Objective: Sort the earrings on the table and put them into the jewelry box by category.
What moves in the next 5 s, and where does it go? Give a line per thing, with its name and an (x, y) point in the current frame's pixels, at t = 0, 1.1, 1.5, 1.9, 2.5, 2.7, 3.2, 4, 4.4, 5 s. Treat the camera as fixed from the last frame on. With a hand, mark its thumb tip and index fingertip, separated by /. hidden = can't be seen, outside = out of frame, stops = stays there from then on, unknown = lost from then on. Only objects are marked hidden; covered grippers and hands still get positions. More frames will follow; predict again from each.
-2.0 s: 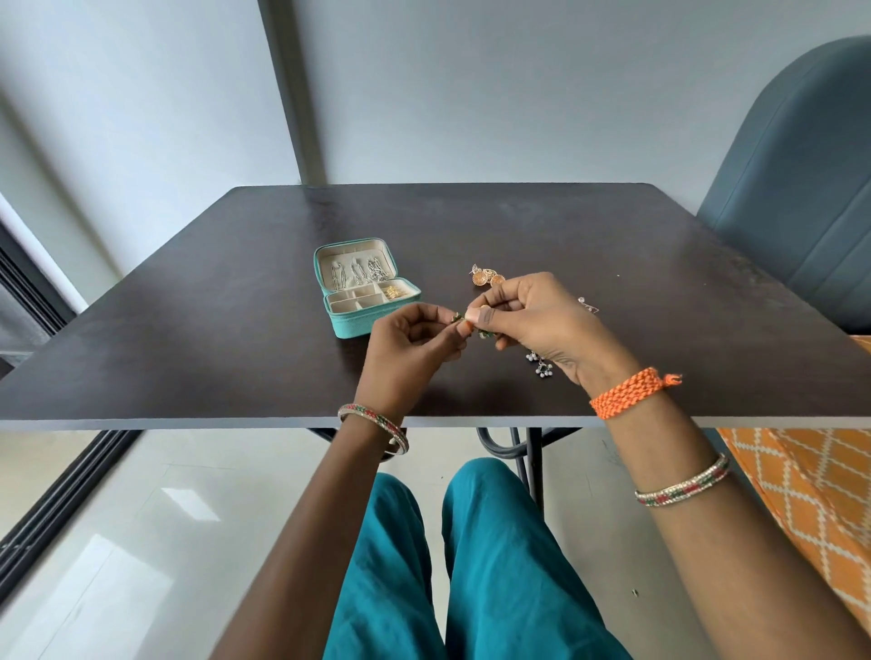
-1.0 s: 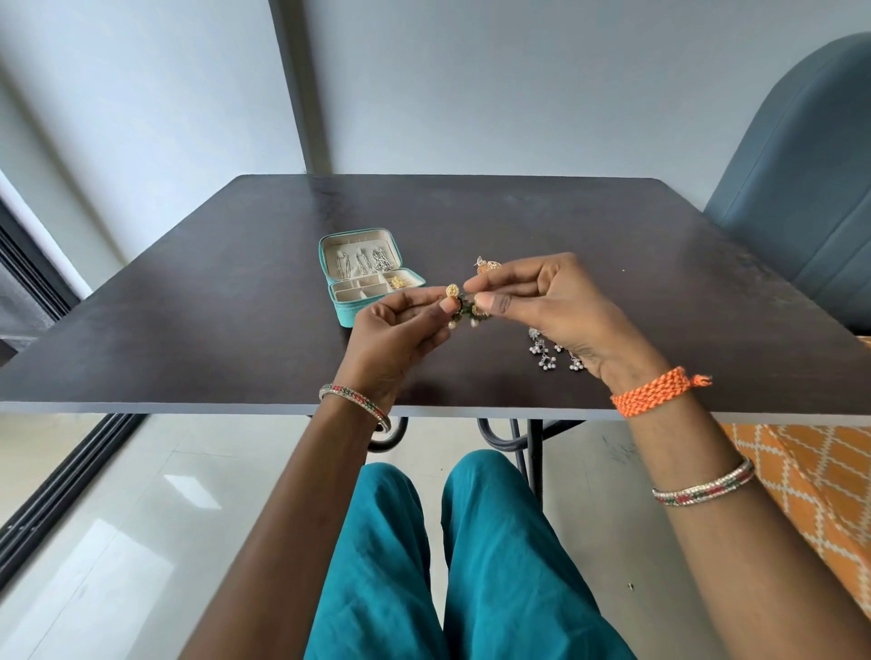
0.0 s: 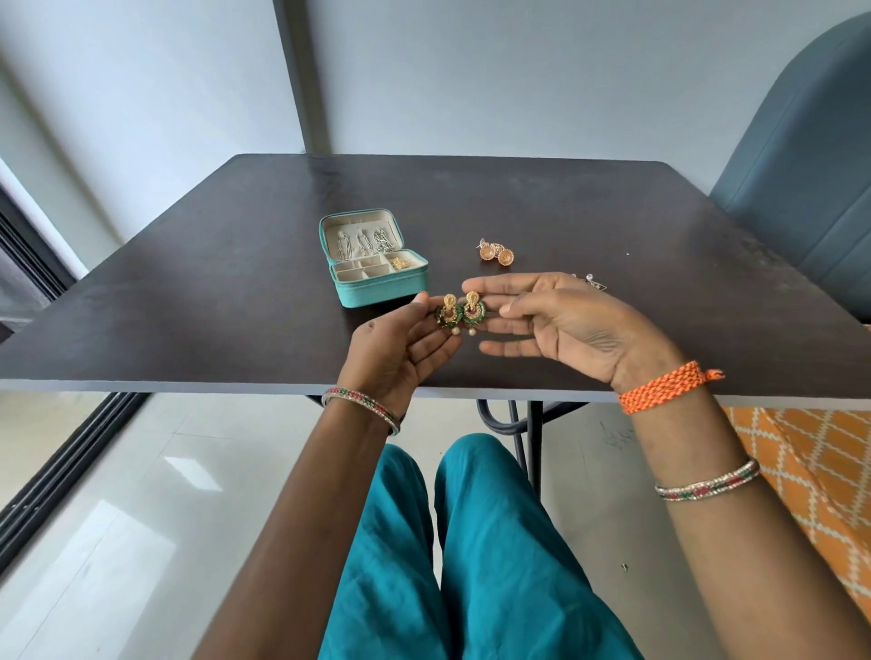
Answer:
green and gold earring: (449, 312) (450, 279) (412, 263) (355, 255) (349, 275) (351, 279) (357, 288) stops
green and gold earring: (472, 310) (473, 277) (429, 261) (372, 229) (374, 259) (375, 261) (373, 267) (353, 282) (363, 285) (363, 285)
left hand: (432, 297)/(449, 302) (437, 281)/(451, 264) (397, 256)/(401, 253) (343, 240)/(348, 242) (343, 265)/(346, 261) (347, 262)/(352, 263) (339, 263)/(328, 256) (325, 273)/(331, 273) (324, 275)/(329, 273) (336, 283)/(342, 282)
right hand: (499, 315)/(461, 293) (502, 281)/(460, 255) (426, 246)/(420, 234) (374, 226)/(367, 214) (374, 254)/(374, 243) (374, 253)/(374, 243) (371, 254)/(370, 247) (345, 274)/(341, 267) (376, 248)/(367, 238) (413, 276)/(412, 268)

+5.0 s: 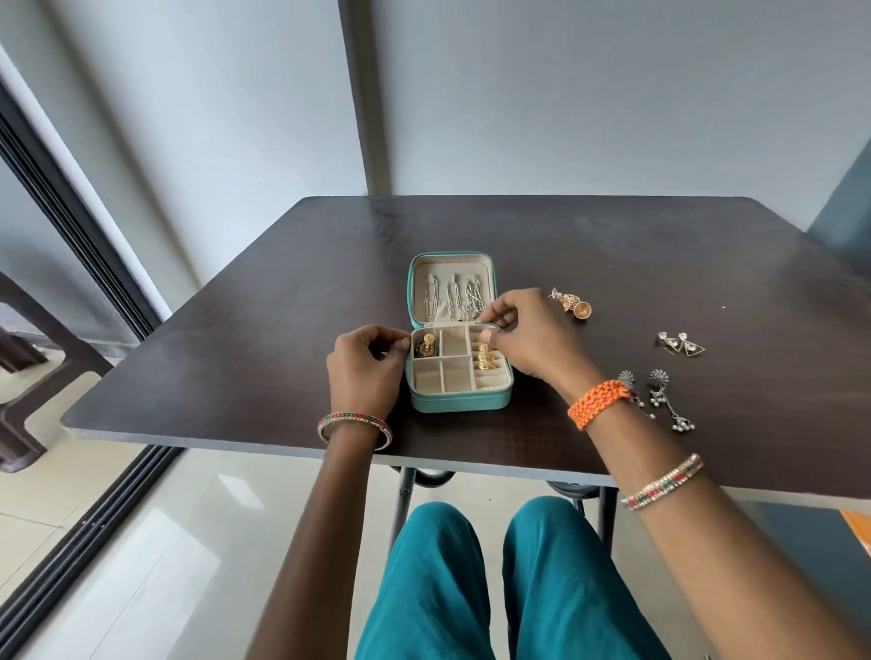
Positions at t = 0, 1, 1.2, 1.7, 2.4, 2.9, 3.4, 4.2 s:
silver dangling earring: (631, 388) (631, 388) (633, 403) (650, 381) (655, 319) (633, 285) (601, 307) (645, 315)
silver dangling earring: (667, 399) (667, 399) (669, 406) (683, 387) (702, 322) (666, 298) (643, 316) (651, 319)
left hand: (403, 338)/(409, 337) (622, 347)/(610, 345) (623, 365)/(617, 361) (629, 348)/(638, 354) (637, 279)/(641, 275) (625, 249)/(630, 245) (595, 273)/(607, 251) (631, 275)/(625, 263)
right hand: (482, 331)/(481, 322) (659, 368)/(660, 373) (643, 374)/(650, 379) (669, 355)/(668, 354) (689, 280)/(664, 268) (653, 265)/(644, 246) (651, 277)/(613, 268) (817, 178)/(626, 271)

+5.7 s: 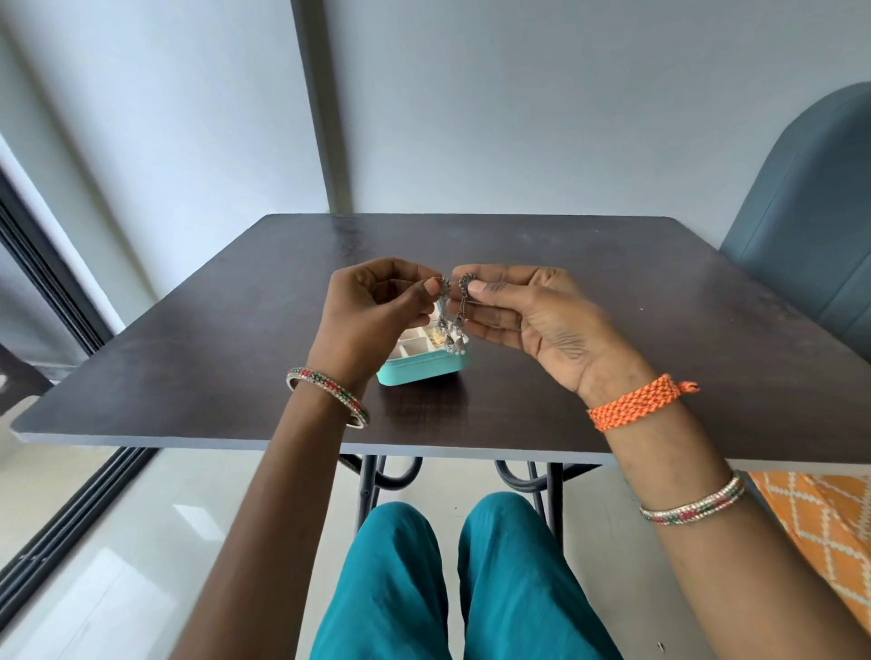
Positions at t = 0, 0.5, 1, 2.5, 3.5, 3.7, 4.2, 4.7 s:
silver dangling earring: (444, 310) (400, 318) (398, 316) hidden (403, 338) stops
silver dangling earring: (463, 313) (411, 318) (427, 339) (423, 338) (407, 329) stops
left hand: (437, 286)/(440, 283) (390, 301)/(394, 301) (388, 294)/(390, 295) (382, 332)/(384, 323) (376, 337)/(387, 327) stops
right hand: (469, 291)/(454, 279) (415, 299)/(403, 287) (437, 327)/(426, 308) (430, 322)/(420, 310) (409, 316)/(402, 310) (406, 315)/(401, 307) (405, 333)/(404, 330) (412, 328)/(418, 326)

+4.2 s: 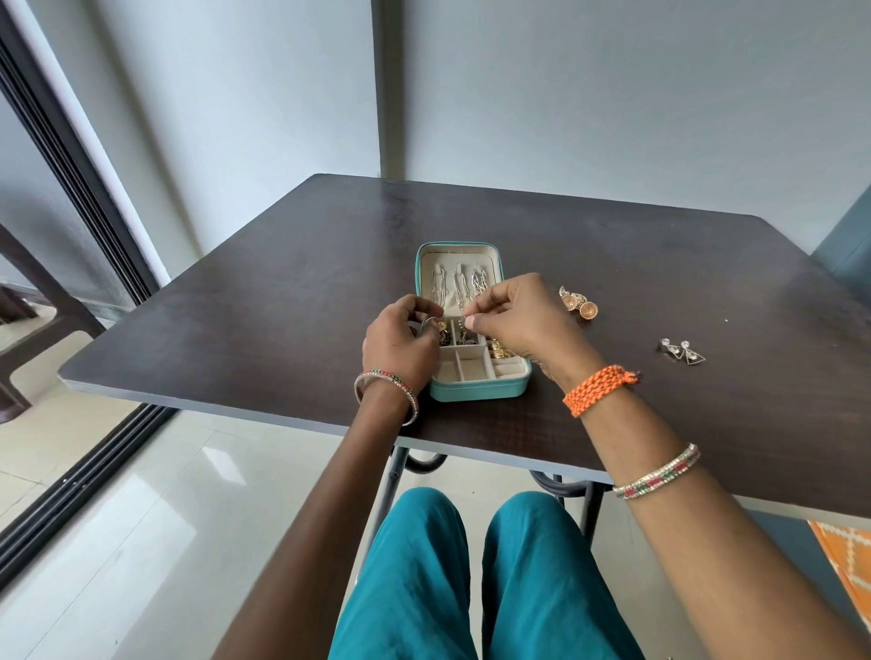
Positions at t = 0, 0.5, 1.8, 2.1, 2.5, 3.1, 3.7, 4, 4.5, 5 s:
triangular crystal earring: (670, 350) (670, 350) (670, 350) (678, 346) (666, 333) (636, 326) (640, 312) (627, 329) (657, 330) (616, 332)
triangular crystal earring: (691, 354) (691, 354) (691, 354) (697, 352) (702, 343) (678, 343) (675, 328) (667, 339) (701, 334) (652, 338)
left hand: (431, 322)/(445, 314) (429, 324)/(445, 315) (658, 343)/(657, 335) (670, 341)/(672, 341) (658, 333)/(679, 331) (627, 333)/(635, 315) (656, 330)/(645, 302) (650, 342)/(628, 314) (674, 345)/(663, 308) (621, 352)/(638, 319)
right hand: (465, 320)/(464, 318) (471, 315)/(478, 314) (673, 343)/(675, 340) (675, 337)/(677, 341) (680, 329)/(679, 326) (657, 336)/(638, 317) (638, 315)/(644, 298) (636, 328)/(634, 314) (666, 319)/(668, 308) (642, 325)/(635, 312)

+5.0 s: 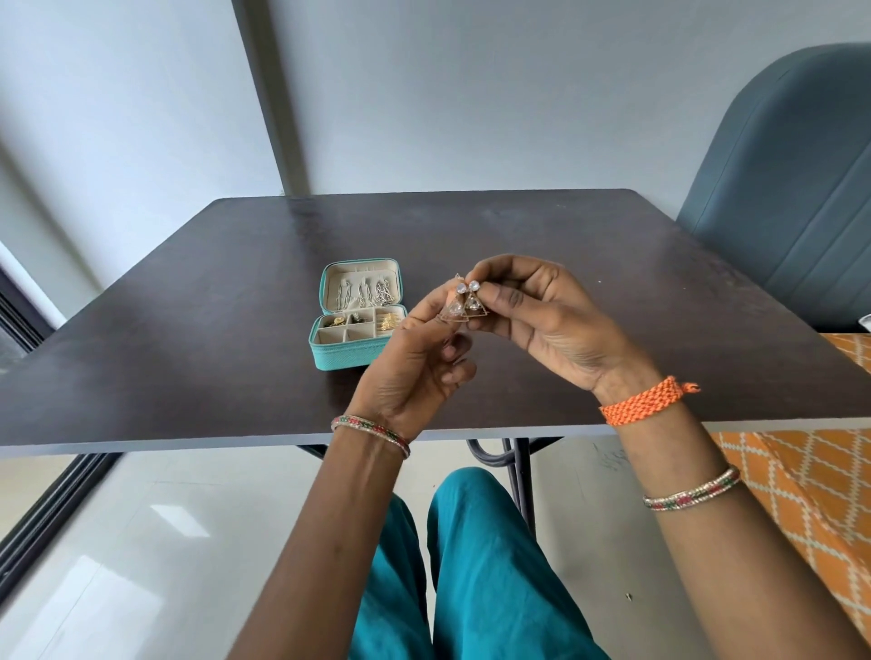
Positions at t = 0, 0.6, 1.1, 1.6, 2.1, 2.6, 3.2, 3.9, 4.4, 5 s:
triangular crystal earring: (459, 302) (439, 315) (414, 299) (385, 279) hidden hidden hidden (343, 342) stops
triangular crystal earring: (474, 301) (454, 320) (430, 305) (402, 288) (372, 321) (377, 336) (350, 349) stops
left hand: (476, 319)/(479, 289) (445, 312)/(456, 306) (446, 284)/(443, 277) (394, 283)/(390, 270) (358, 327)/(366, 324) (334, 345)/(354, 338) (307, 350)/(323, 336) (307, 342)/(319, 329) (455, 255)/(461, 257) (471, 271)/(466, 276)
right hand: (482, 293)/(470, 282) (453, 304)/(439, 305) (440, 285)/(443, 269) (399, 275)/(403, 267) (367, 300)/(364, 303) (377, 318)/(374, 319) (334, 331)/(340, 332) (381, 305)/(383, 302) (475, 276)/(472, 286) (478, 269)/(482, 274)

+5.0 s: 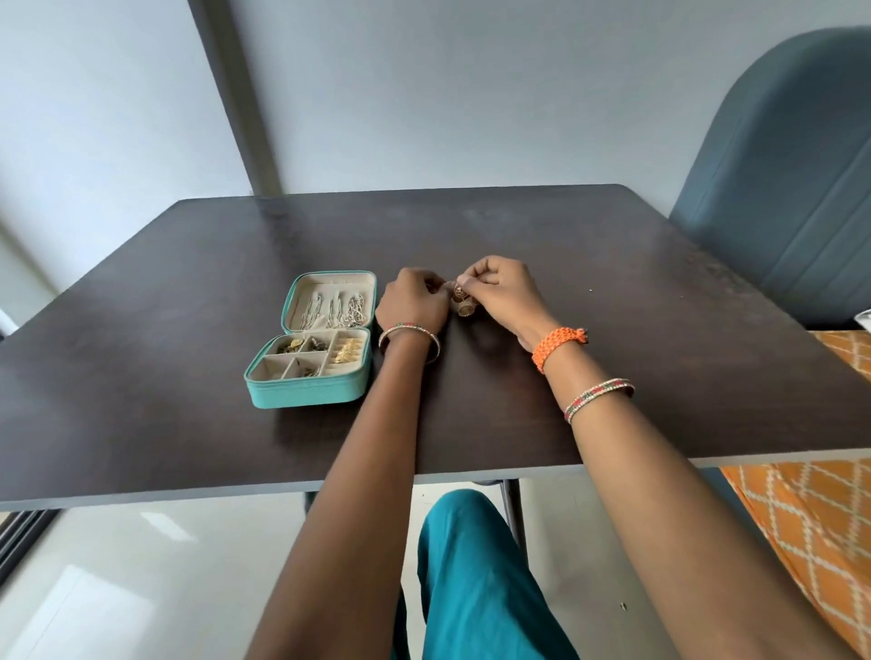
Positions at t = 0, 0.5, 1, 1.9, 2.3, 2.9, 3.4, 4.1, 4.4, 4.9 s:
gold bell earring: (450, 290) (455, 253) (454, 261) (404, 278) (412, 268) (394, 276) (365, 301) (287, 363) (277, 380) hidden
gold bell earring: (464, 301) (472, 262) (476, 260) (432, 258) (436, 265) (427, 274) (374, 286) (287, 368) (301, 368) (301, 370)
left hand: (451, 282)/(447, 287) (445, 241)/(456, 235) (454, 241)/(445, 230) (398, 263)/(394, 251) (403, 257)/(406, 239) (383, 262)/(383, 256) (362, 281)/(359, 274) (281, 362)/(277, 340) (256, 386)/(268, 338) (263, 409)/(288, 371)
right hand: (459, 280)/(463, 286) (473, 245)/(464, 237) (472, 242)/(467, 241) (449, 256)/(440, 211) (448, 260)/(438, 220) (440, 265)/(435, 234) (393, 275)/(393, 239) (313, 360)/(291, 348) (323, 356)/(306, 342) (321, 356)/(310, 341)

